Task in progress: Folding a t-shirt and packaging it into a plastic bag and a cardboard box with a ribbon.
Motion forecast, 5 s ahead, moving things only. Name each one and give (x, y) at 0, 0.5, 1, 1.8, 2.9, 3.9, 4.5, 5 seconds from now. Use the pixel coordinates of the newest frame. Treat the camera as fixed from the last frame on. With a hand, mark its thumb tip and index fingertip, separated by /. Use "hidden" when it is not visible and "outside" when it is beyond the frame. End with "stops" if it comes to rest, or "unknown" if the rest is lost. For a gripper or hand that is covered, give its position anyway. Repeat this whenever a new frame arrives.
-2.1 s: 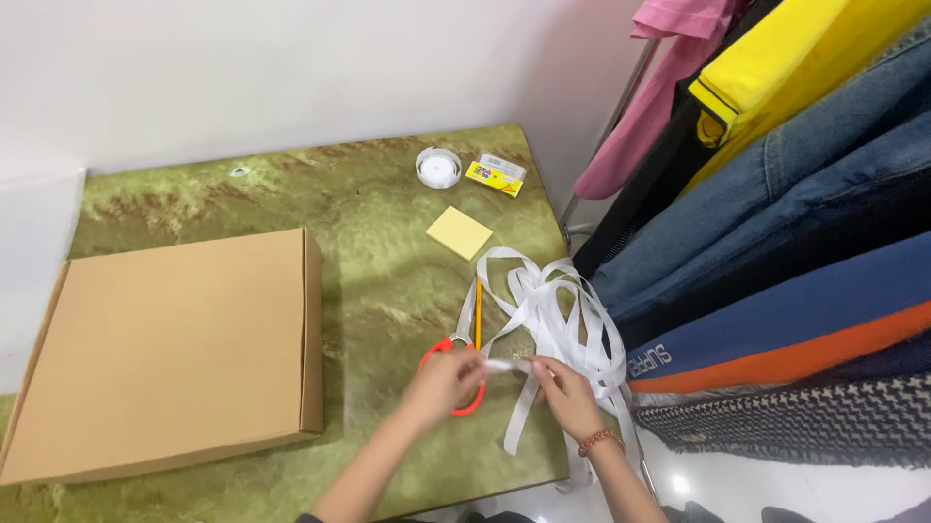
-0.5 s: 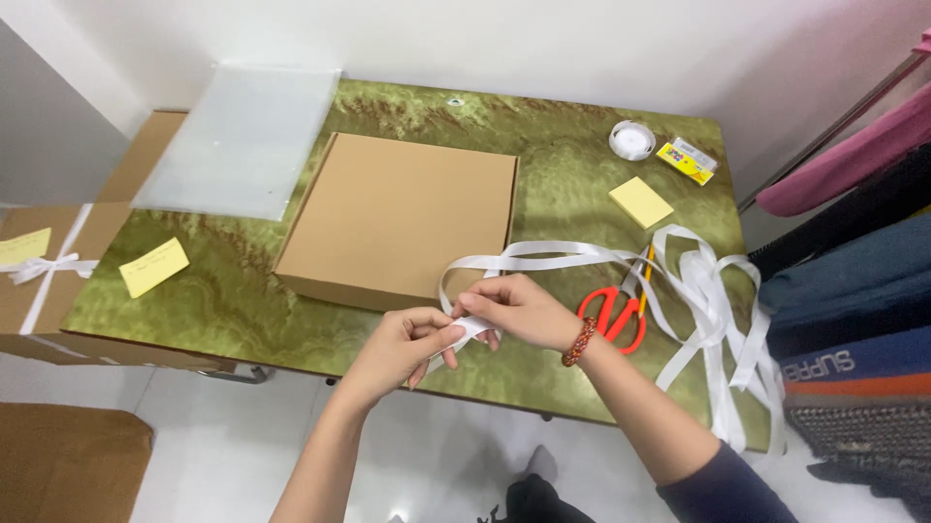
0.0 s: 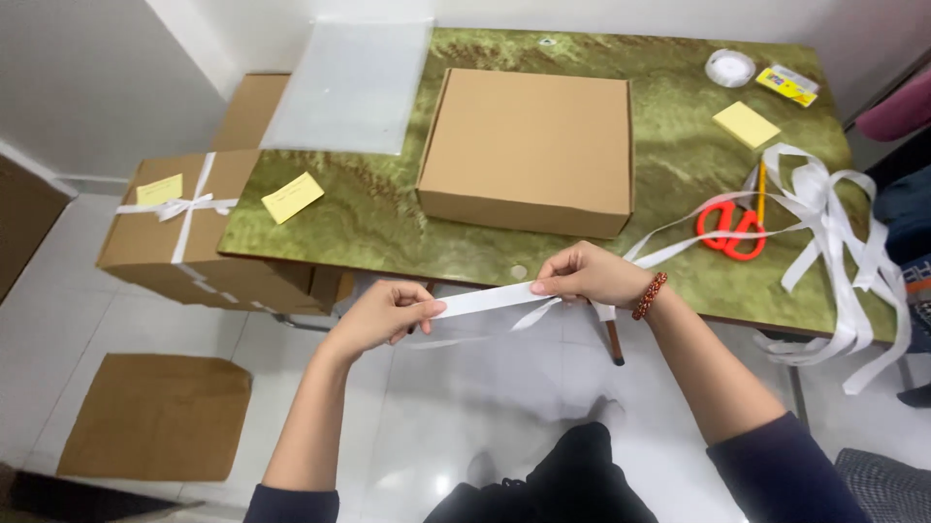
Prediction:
long white ribbon: (487, 299) (393, 325) (390, 303) (453, 297) (450, 310) (483, 308) (474, 335) (481, 329)
left hand: (437, 309)/(438, 315) (284, 346)/(287, 355) (278, 322)/(280, 329) (452, 287)/(456, 286) (453, 285)/(466, 284) (460, 311)/(461, 314) (477, 322)/(478, 326) (483, 318)/(485, 320)
right hand: (535, 290)/(538, 296) (493, 298)/(497, 304) (496, 278)/(498, 282) (459, 286)/(453, 296) (433, 313)/(432, 313) (499, 303)/(503, 312) (749, 450)/(784, 450) outside

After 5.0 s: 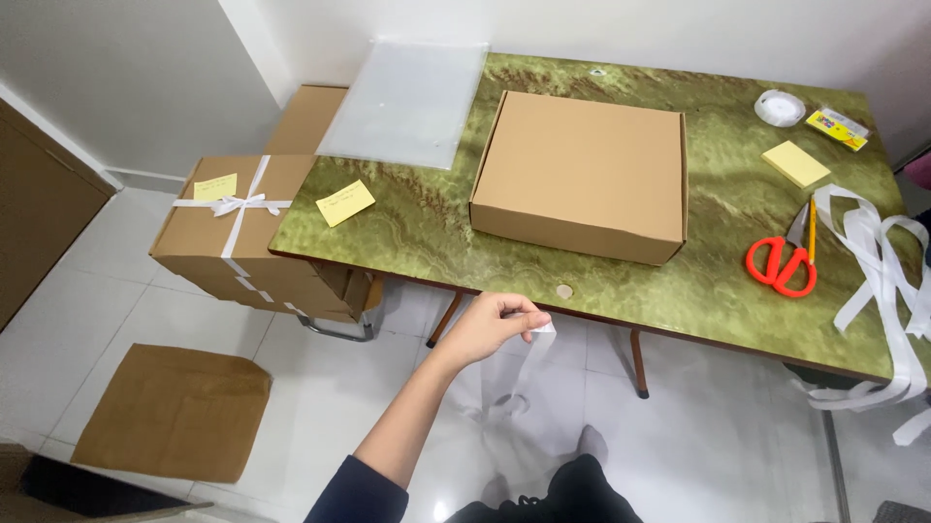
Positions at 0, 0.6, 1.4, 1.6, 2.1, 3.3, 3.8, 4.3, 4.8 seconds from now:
long white ribbon: (543, 334) (544, 325) (610, 306) (628, 277) (592, 192) (581, 151) stops
left hand: (546, 323)/(546, 326) (555, 324)/(559, 327) (549, 307)/(549, 314) (553, 271)/(551, 279) (508, 180)/(508, 186) (499, 127)/(499, 139) (499, 114)/(492, 129) (496, 123)/(490, 129) (488, 114)/(483, 122)
right hand: (747, 519)/(751, 513) (523, 301)/(515, 331) (666, 306)/(664, 313) (715, 284)/(710, 287) (688, 200)/(685, 204) (667, 161)/(672, 165) (672, 164)/(675, 167) (678, 165)/(687, 168) (683, 168)/(682, 172)

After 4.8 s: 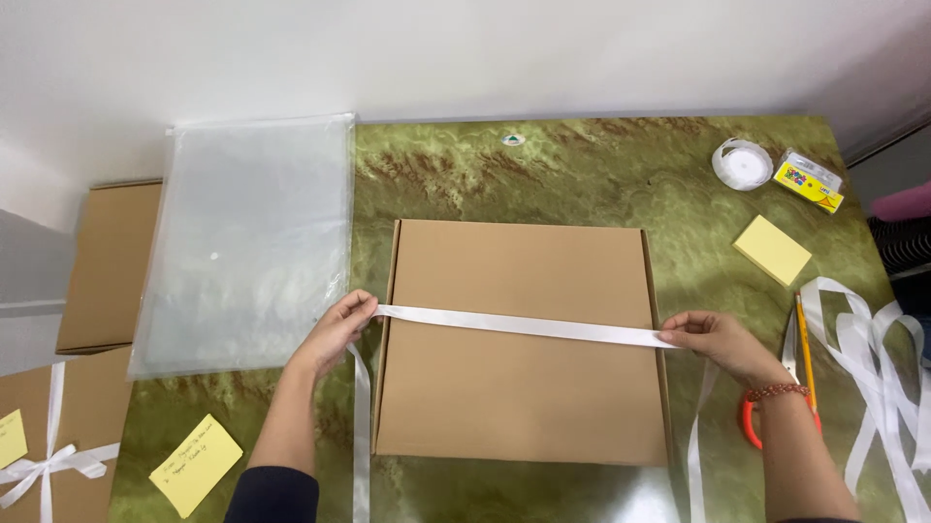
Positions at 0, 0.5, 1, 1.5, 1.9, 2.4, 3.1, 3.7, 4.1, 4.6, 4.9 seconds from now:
brown cardboard box: (521, 341) (521, 341) (524, 339) (524, 338) (517, 351) (530, 369) (538, 352) (555, 294) (543, 233) (524, 234) (552, 232)
long white ribbon: (521, 325) (521, 323) (524, 320) (525, 318) (521, 317) (525, 302) (519, 283) (379, 374) (406, 330) (420, 320) (554, 299)
left hand: (376, 300)/(371, 315) (382, 314)/(382, 315) (388, 314)/(395, 325) (390, 312)/(395, 324) (372, 306)/(382, 317) (357, 324)/(369, 324) (343, 343)/(348, 335) (370, 335)/(365, 318) (366, 281)/(369, 276) (395, 290)/(400, 283) (450, 293)/(452, 287)
right hand: (661, 336)/(659, 336) (662, 329)/(659, 328) (653, 330)/(643, 338) (653, 330)/(642, 335) (659, 352)/(640, 345) (670, 398)/(656, 385) (685, 373)/(681, 362) (687, 303)/(696, 297) (675, 274)/(666, 273) (621, 278)/(606, 272) (565, 279)/(556, 277)

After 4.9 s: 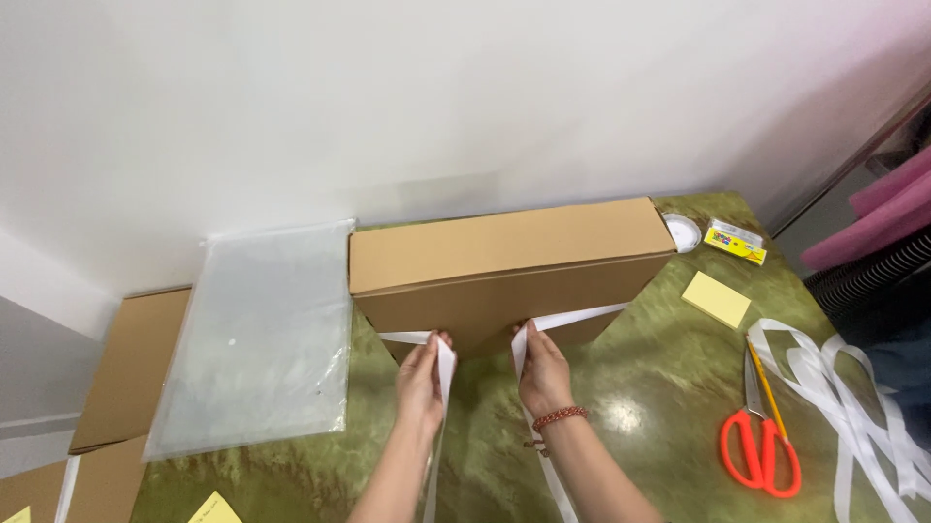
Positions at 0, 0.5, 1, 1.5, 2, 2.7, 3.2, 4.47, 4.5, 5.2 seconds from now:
long white ribbon: (521, 341) (497, 341) (497, 345) (499, 337) (497, 340) (499, 336) (495, 334) (499, 335) (500, 338) (486, 330)
left hand: (433, 342)/(435, 338) (497, 335)/(488, 344) (501, 334)/(489, 346) (501, 333)/(497, 333) (506, 327)/(498, 339) (504, 326)/(494, 331) (502, 351)/(490, 335) (357, 209)/(338, 228) (361, 199)/(340, 221) (465, 139)/(474, 153)
right hand: (529, 324)/(523, 325) (499, 326)/(504, 339) (493, 329)/(499, 341) (520, 327)/(506, 339) (506, 338)/(511, 342) (504, 346)/(503, 344) (509, 339)/(502, 327) (509, 336)/(515, 353) (509, 337)/(515, 355) (489, 351)/(479, 361)

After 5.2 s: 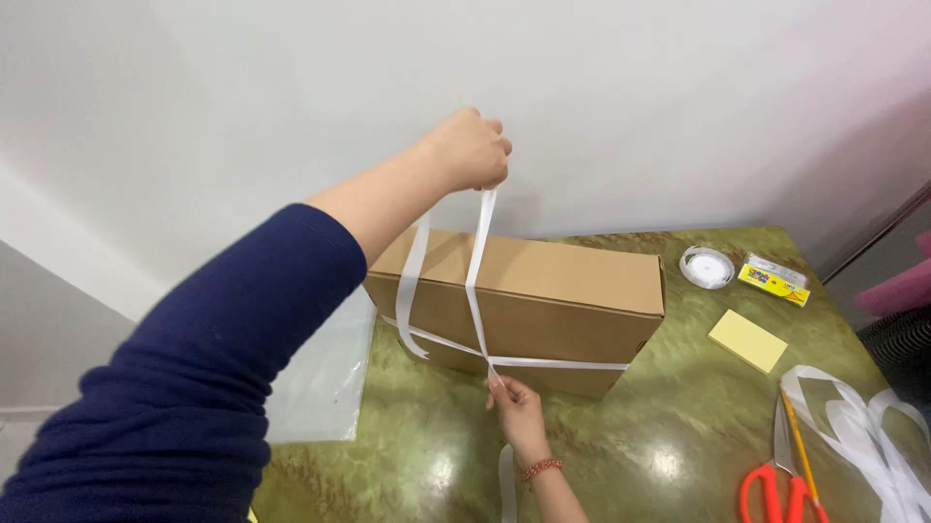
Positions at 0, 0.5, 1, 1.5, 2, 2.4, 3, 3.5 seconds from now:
long white ribbon: (487, 359) (486, 360) (481, 381) (479, 371) (479, 361) (482, 359) (491, 348) (500, 356)
left hand: (473, 175)/(482, 188) (474, 183)/(470, 203) (453, 224)/(444, 250) (384, 203)/(392, 231) (422, 196)/(426, 219) (467, 166)/(491, 187) (504, 192)/(521, 195) (500, 209)/(507, 205)

